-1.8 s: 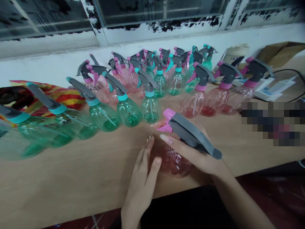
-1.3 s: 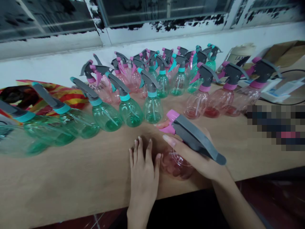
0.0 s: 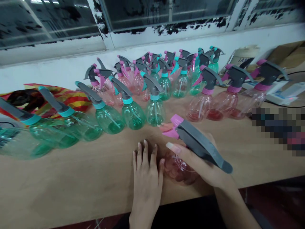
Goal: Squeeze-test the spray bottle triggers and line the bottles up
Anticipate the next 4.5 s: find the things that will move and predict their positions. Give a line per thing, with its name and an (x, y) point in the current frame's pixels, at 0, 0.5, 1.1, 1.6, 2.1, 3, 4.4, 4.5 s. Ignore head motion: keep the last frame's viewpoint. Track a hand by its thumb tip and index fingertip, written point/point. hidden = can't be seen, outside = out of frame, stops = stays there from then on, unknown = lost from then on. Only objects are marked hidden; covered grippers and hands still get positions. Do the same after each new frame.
right hand: (170, 146)/(166, 133) (167, 146)/(165, 134) (169, 146)/(166, 138) (170, 145)/(163, 132) (169, 144)/(166, 140) (168, 147)/(163, 130) (169, 145)/(166, 129) (169, 146)/(167, 140)

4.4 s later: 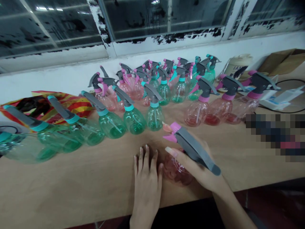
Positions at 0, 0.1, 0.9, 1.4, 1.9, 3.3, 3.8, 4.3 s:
pink spray bottle with grey head: (183, 158) (183, 158) (188, 158) (190, 159) (191, 160) (177, 108) stops
right hand: (169, 151)/(166, 136) (168, 152)/(167, 146) (172, 148)/(173, 146) (180, 172)/(180, 121) (185, 181)/(192, 145) (174, 114)/(181, 101) (216, 112)/(216, 112) (194, 107)/(205, 99)

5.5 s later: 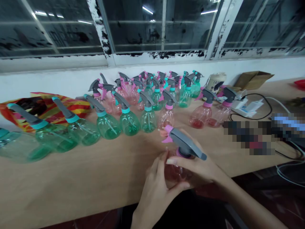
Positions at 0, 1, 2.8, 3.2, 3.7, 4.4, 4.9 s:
pink spray bottle with grey head: (180, 159) (182, 149) hidden (186, 149) stops
left hand: (181, 181)/(168, 151) (159, 169)/(154, 150) stops
right hand: (166, 156)/(163, 138) (171, 140)/(178, 147) unknown

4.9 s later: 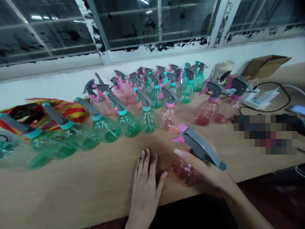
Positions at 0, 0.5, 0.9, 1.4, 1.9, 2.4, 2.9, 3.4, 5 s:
pink spray bottle with grey head: (190, 158) (190, 158) (190, 160) (191, 160) (190, 161) (189, 162) (190, 160) (190, 159) (189, 165)
right hand: (175, 152)/(172, 135) (176, 149)/(172, 140) (174, 148)/(173, 152) (177, 151)/(175, 149) unknown

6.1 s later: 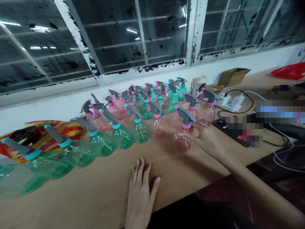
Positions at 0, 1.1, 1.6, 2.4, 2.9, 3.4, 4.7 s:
pink spray bottle with grey head: (184, 132) (175, 117) stops
pink spray bottle with grey head: (192, 111) (192, 111) (190, 113) (191, 144) (158, 169) (160, 166) (166, 164)
right hand: (182, 132)/(185, 128) (174, 118)/(180, 110) (190, 110)/(196, 107) (188, 145)/(197, 141) (149, 178)/(159, 164) (146, 158)/(144, 154) (152, 158)/(149, 152)

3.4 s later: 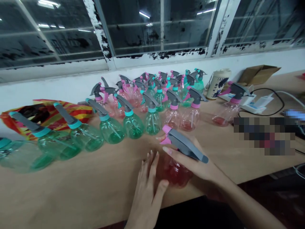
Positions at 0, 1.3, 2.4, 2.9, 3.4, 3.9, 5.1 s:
pink spray bottle with grey head: (180, 160) (188, 158) (187, 159) (188, 158) stops
left hand: (162, 178)/(157, 155) (159, 171)/(156, 155) stops
right hand: (167, 150)/(164, 144) (174, 150)/(171, 142) (173, 146)/(177, 152) (173, 150)/(173, 144) (174, 149)/(172, 147) (172, 145)/(176, 149) (172, 146)/(174, 146)

